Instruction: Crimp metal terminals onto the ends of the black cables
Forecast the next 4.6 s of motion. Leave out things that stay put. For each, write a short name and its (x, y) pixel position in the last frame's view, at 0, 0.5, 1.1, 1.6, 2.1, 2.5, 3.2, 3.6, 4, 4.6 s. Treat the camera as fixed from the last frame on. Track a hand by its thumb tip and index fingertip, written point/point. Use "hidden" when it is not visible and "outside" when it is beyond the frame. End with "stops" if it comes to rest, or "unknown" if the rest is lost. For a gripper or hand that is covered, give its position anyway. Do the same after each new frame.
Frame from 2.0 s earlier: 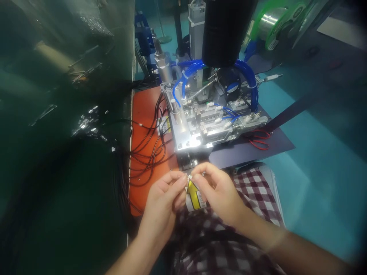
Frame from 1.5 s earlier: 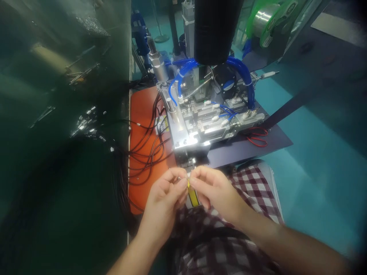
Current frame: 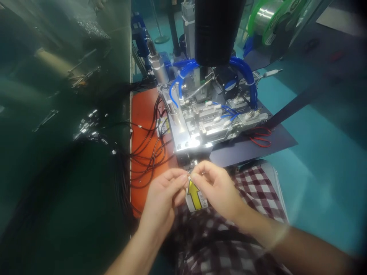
black cable with stripped wire ends: (189, 177) (190, 172) (191, 176) (193, 183) (198, 195) (202, 203) stops
left hand: (190, 175)/(188, 180) (191, 170)/(189, 178) (191, 176)/(190, 182) (194, 184)/(192, 188) (200, 199)/(198, 201) (204, 207)/(202, 212) (202, 203)/(198, 211) (201, 204)/(197, 211) (201, 202)/(198, 208) (201, 205)/(201, 211)
right hand: (192, 175)/(195, 182) (194, 168)/(193, 173) (194, 174)/(194, 177) (196, 180)/(197, 183) (200, 192)/(202, 196) (205, 199)/(205, 204) (207, 199)/(205, 203) (208, 198)/(203, 199) (208, 199)/(204, 204) (208, 199)/(206, 203)

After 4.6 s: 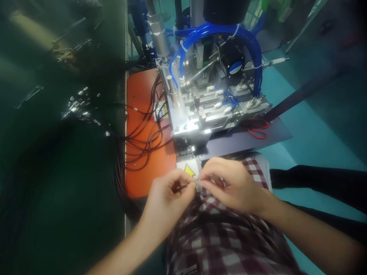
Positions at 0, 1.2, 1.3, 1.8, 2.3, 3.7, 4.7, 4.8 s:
black cable with stripped wire ends: (196, 183) (193, 178) (194, 180) (198, 191) (189, 175) (181, 154) stops
left hand: (196, 186)/(195, 191) (192, 178)/(190, 189) (194, 181)/(191, 190) (202, 194)/(198, 201) (189, 178)/(185, 184) (182, 152)/(178, 162) (182, 154)/(179, 161) (184, 156)/(181, 157)
right hand: (203, 180)/(201, 184) (203, 178)/(200, 181) (202, 179)/(201, 184) (205, 189)/(210, 192) (197, 168)/(197, 175) (182, 155)/(184, 159) (182, 156)/(187, 162) (184, 157)/(187, 162)

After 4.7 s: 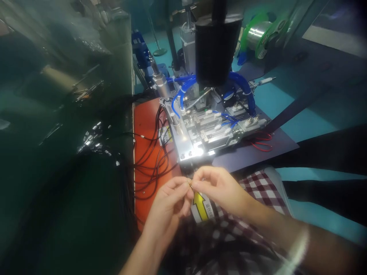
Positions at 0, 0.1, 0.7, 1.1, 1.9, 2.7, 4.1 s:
black cable with stripped wire ends: (190, 183) (192, 183) (193, 183) (190, 181) (191, 181) (198, 171) (198, 171)
left hand: (191, 182)/(189, 189) (193, 184)/(191, 184) (190, 181)/(190, 186) (188, 177)/(188, 184) (190, 180)/(188, 181) (188, 179)/(197, 174) (185, 179)/(195, 173)
right hand: (191, 184)/(197, 190) (194, 184)/(197, 190) (197, 184)/(198, 190) (194, 181)/(195, 187) (196, 180)/(197, 185) (204, 169)/(205, 174) (204, 169)/(203, 171)

